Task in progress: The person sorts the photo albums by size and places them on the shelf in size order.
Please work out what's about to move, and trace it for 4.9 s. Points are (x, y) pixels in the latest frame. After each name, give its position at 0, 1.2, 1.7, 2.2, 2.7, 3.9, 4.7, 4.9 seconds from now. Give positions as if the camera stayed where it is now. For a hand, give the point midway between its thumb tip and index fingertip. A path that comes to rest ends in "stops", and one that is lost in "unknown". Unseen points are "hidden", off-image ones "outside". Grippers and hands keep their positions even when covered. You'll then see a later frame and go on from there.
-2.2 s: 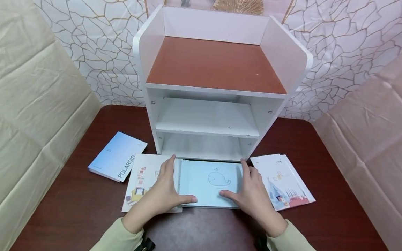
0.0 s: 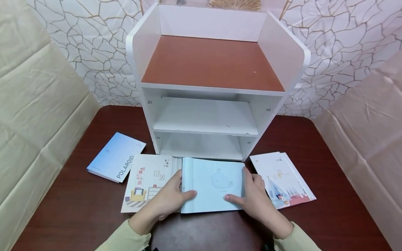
light blue whale photo album: (213, 185) (207, 170) (215, 149) (223, 119) (218, 112) (213, 66) stops
left hand: (199, 181) (183, 160) (179, 144) (179, 134) (176, 131) (178, 76) (172, 91) (170, 104)
right hand: (239, 179) (237, 175) (252, 158) (263, 134) (256, 135) (262, 85) (261, 100) (249, 118)

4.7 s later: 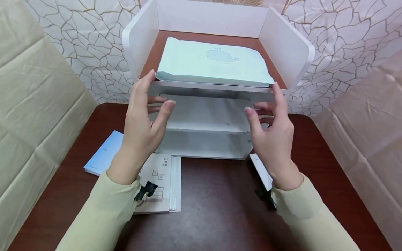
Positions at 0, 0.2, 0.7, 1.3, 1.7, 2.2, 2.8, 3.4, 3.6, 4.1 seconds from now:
white albums with living room drawing: (155, 183) (155, 183) (155, 183) (155, 183) (155, 183) (155, 183) (156, 183) (172, 190) (178, 189) (187, 178)
left hand: (170, 88) (168, 102) (169, 139) (152, 155) (150, 160) unknown
right hand: (262, 98) (250, 117) (229, 142) (206, 165) (199, 172) (190, 177) (188, 181) (193, 187) (195, 182) (205, 172)

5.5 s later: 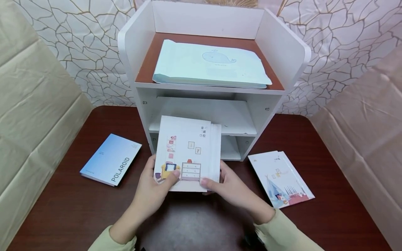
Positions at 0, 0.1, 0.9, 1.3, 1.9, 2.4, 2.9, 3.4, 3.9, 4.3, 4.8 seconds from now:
white albums with living room drawing: (188, 154) (187, 152) (182, 136) (180, 133) (179, 121) (178, 115) stops
left hand: (179, 162) (177, 160) (171, 153) (171, 149) (170, 138) (169, 132) (169, 130) (169, 131) (180, 140) (204, 161) (222, 173)
right hand: (206, 169) (204, 171) (205, 156) (202, 155) (200, 145) (199, 141) (200, 138) (200, 137) (207, 143) (237, 156) (278, 160)

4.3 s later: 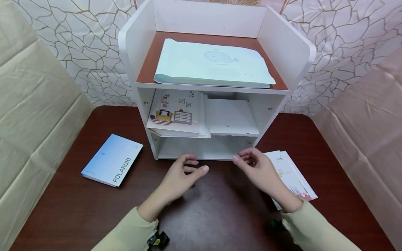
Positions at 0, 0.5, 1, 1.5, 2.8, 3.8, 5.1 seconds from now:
white albums with tent drawing: (285, 178) (285, 178) (285, 178) (278, 180) (279, 183) (259, 183) (230, 174)
left hand: (206, 161) (224, 173) (233, 178) (264, 190) (261, 192) (240, 186) (225, 179)
right hand: (239, 157) (281, 160) (290, 164) (290, 166) (294, 171) (275, 164) (248, 156)

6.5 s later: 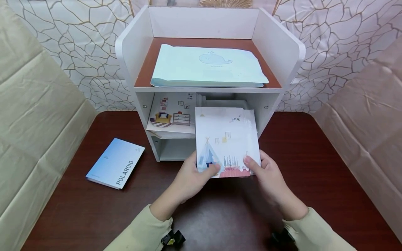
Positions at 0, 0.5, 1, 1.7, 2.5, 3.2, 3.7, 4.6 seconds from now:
white albums with tent drawing: (227, 142) (228, 137) (230, 135) (228, 128) (227, 118) (226, 114) stops
left hand: (221, 158) (222, 156) (219, 154) (220, 147) (220, 139) (219, 134) (217, 136) (181, 159)
right hand: (247, 154) (249, 147) (250, 154) (248, 146) (247, 138) (246, 135) (245, 140) (210, 158)

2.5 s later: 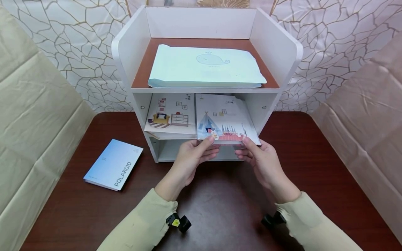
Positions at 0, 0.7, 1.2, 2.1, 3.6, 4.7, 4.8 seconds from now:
blue Polaroid photo album: (113, 165) (113, 165) (113, 165) (113, 165) (113, 165) (120, 169) (119, 170)
left hand: (218, 139) (217, 135) (216, 137) (179, 160) (118, 158) (114, 165) (112, 165)
right hand: (246, 138) (244, 135) (243, 140) (209, 158) (144, 172) (140, 173) (139, 174)

